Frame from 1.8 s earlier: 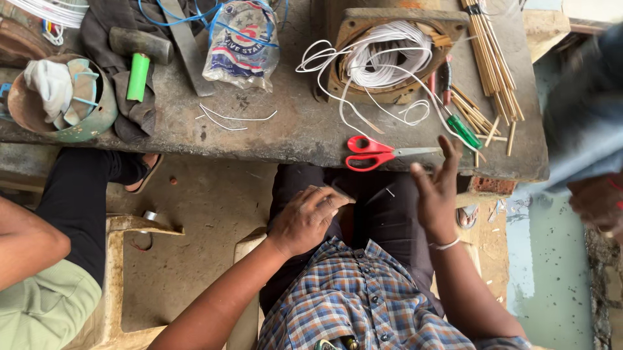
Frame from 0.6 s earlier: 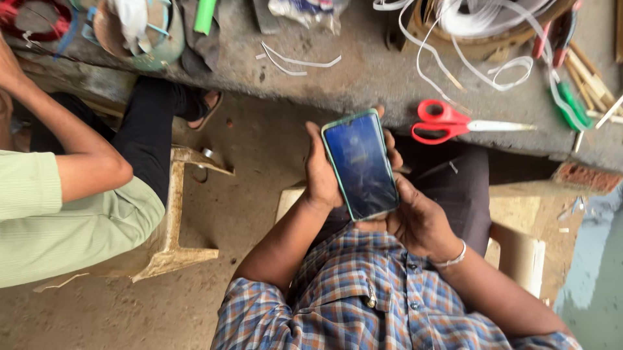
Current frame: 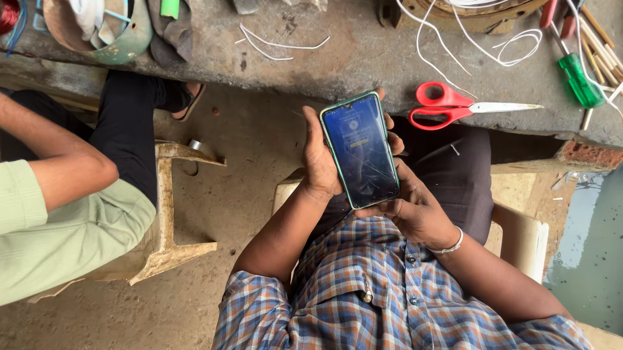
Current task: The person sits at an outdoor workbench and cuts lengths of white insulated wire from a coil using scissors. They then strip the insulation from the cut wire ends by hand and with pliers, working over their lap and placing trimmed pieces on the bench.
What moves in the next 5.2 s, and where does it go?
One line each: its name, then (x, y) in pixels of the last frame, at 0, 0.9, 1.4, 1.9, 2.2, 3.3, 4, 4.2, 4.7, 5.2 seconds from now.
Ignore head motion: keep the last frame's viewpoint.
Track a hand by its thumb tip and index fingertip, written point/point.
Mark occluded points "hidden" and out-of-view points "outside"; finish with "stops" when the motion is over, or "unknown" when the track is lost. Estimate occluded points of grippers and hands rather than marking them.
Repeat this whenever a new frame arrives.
smartphone in green case: (360, 151) (374, 245) (357, 273) (336, 307) stops
pair of white wire leads: (428, 47) (428, 47) (428, 47) (428, 47) (408, 34) (407, 50) (402, 53) (404, 53) (402, 49) (398, 45)
left hand: (299, 108)/(380, 91) (329, 288)/(349, 261) (337, 266)/(345, 252) (363, 143)/(373, 125) (397, 49)/(411, 40) (400, 64)/(412, 45) (399, 64)/(410, 49) (401, 65)/(408, 60) (393, 52)/(404, 53) (390, 49)/(393, 46)
right hand: (384, 204)/(371, 163) (401, 295)/(360, 284) (361, 334)/(337, 314) (441, 94)/(462, 59) (419, 72)/(424, 60) (419, 102)/(421, 75) (417, 80)/(420, 84) (420, 78)/(419, 85) (415, 79)/(416, 81) (426, 86)/(416, 89)

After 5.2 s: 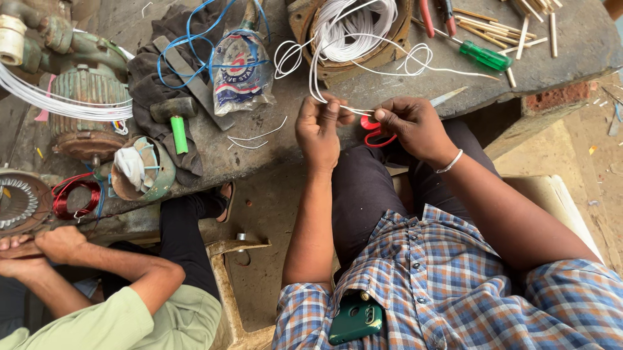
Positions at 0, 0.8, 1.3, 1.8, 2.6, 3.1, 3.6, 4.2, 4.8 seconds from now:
pair of white wire leads: (326, 101) (333, 107) (331, 106) (330, 103) (330, 106) (323, 104) (306, 102) (324, 106) (314, 108)
left hand: (334, 102)/(335, 100) (359, 116)/(355, 104) (351, 114)/(350, 101) (352, 113)/(344, 104) (353, 116)/(353, 110) (355, 113)/(353, 109) (320, 109)/(317, 108) (310, 93)/(309, 95) (317, 105)/(323, 108)
right hand: (377, 113)/(373, 119) (390, 116)/(380, 119) (383, 119)/(375, 114) (385, 114)/(372, 115) (381, 118)/(372, 118) (378, 118)/(377, 110) (353, 130)/(347, 112) (336, 112)/(334, 111) (346, 111)/(351, 114)

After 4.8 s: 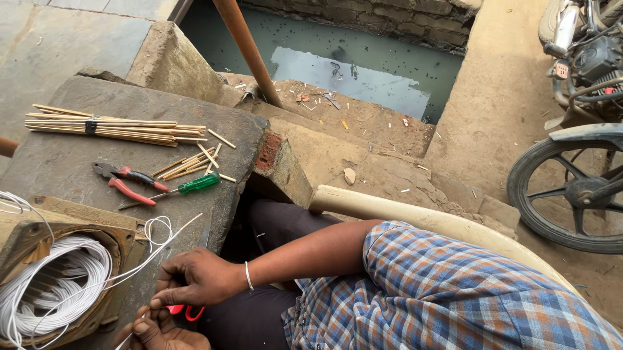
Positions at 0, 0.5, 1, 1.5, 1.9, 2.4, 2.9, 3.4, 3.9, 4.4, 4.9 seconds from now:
pair of white wire leads: (125, 341) (127, 329) (131, 334) (127, 340) (137, 332) (113, 318) (126, 314) (112, 315) stops
left hand: (137, 322)/(147, 314) (130, 309)/(129, 314) (137, 317)/(140, 312) (140, 323)/(143, 320) (165, 318)/(154, 321) (167, 279)/(160, 265) (176, 274)/(176, 267) (168, 269)/(163, 264) (171, 272)/(170, 259) (172, 271)/(168, 260) (168, 266)/(164, 257)
right hand: (160, 304)/(170, 298) (169, 300)/(163, 296) (161, 298)/(165, 297) (158, 293)/(161, 299) (180, 263)/(182, 266) (183, 245)/(187, 248) (188, 247)/(195, 248) (194, 241)/(181, 250) (188, 244)/(190, 245) (182, 246)/(185, 249) (180, 240)/(181, 243)

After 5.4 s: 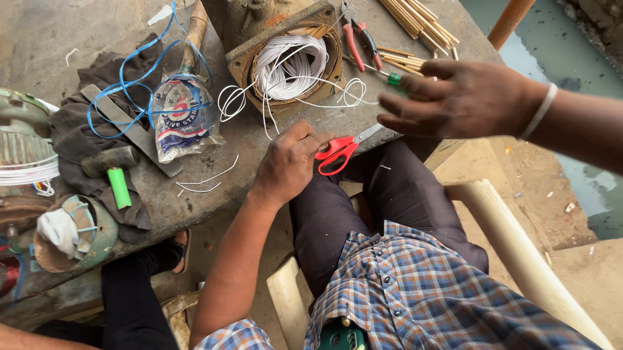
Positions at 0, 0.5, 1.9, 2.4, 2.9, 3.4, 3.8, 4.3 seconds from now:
pair of white wire leads: (271, 126) (287, 105) (272, 102) (278, 95) (283, 95) (286, 98) stops
looped white wire lead: (352, 93) (347, 90) (329, 70) (329, 69) (334, 69) (336, 68) stops
left hand: (318, 145)/(334, 135) (311, 114)/(314, 99) (302, 113)/(312, 97) (308, 107)/(305, 96) (304, 113)/(305, 102) (313, 106)/(312, 101) stops
right hand: (425, 115)/(381, 117) (345, 110)/(345, 100) (321, 96)/(317, 90) (319, 95)/(317, 92) (321, 101)/(318, 96) (324, 104)/(322, 99) (327, 107)/(318, 93) (326, 104)/(327, 97)

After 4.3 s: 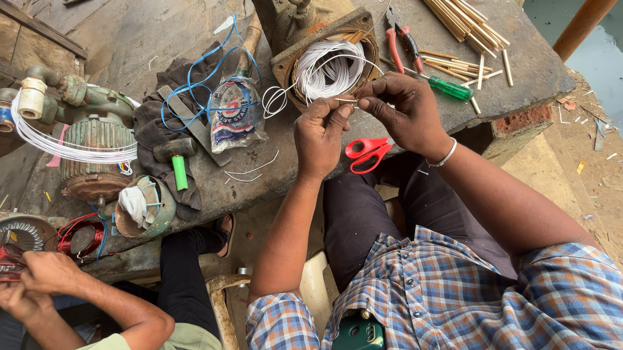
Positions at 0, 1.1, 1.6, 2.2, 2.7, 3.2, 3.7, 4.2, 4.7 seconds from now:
pair of white wire leads: (326, 100) (322, 106) (324, 105) (323, 105) (324, 103) (324, 102) (311, 112) stops
looped white wire lead: (378, 72) (381, 79) (383, 81) (386, 83) (383, 78) (383, 78) (383, 80) (387, 84) (387, 84)
left hand: (348, 106)/(351, 102) (352, 108)/(352, 108) (353, 109)/(352, 110) (354, 116)/(353, 114) (356, 110)/(355, 113) (355, 109)/(356, 110) (359, 123)/(357, 121) (361, 119)/(358, 121) (365, 117)/(359, 122)
right hand: (361, 105)/(363, 98) (358, 108)/(366, 104) (364, 114)/(362, 109) (362, 116)/(360, 111) (365, 108)/(367, 105) (365, 114)/(370, 107) (378, 128)/(368, 122) (371, 129)/(376, 119) (375, 134)/(378, 120)

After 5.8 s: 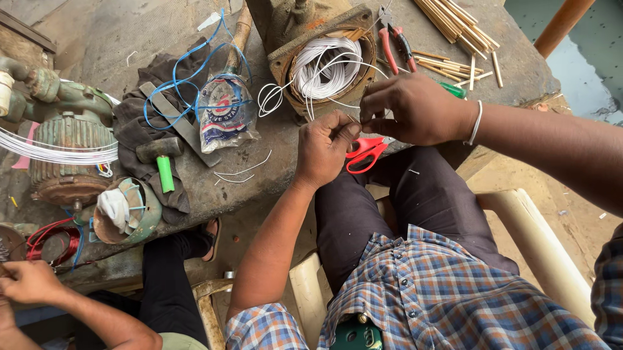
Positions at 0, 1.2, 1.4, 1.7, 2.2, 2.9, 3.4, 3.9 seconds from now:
looped white wire lead: (381, 76) (384, 88) (384, 84) (385, 84) (385, 76) (377, 64) (385, 93) (385, 94)
red-handled pliers: (393, 40) (393, 40) (393, 40) (393, 40) (393, 40) (393, 40) (389, 42) (489, 20)
right hand: (375, 131)/(372, 122) (384, 135)/(373, 131) (378, 135)/(371, 129) (376, 138)/(376, 123) (375, 134)/(367, 113) (389, 113)/(373, 96) (366, 55)/(400, 35) (476, 42)/(458, 30)

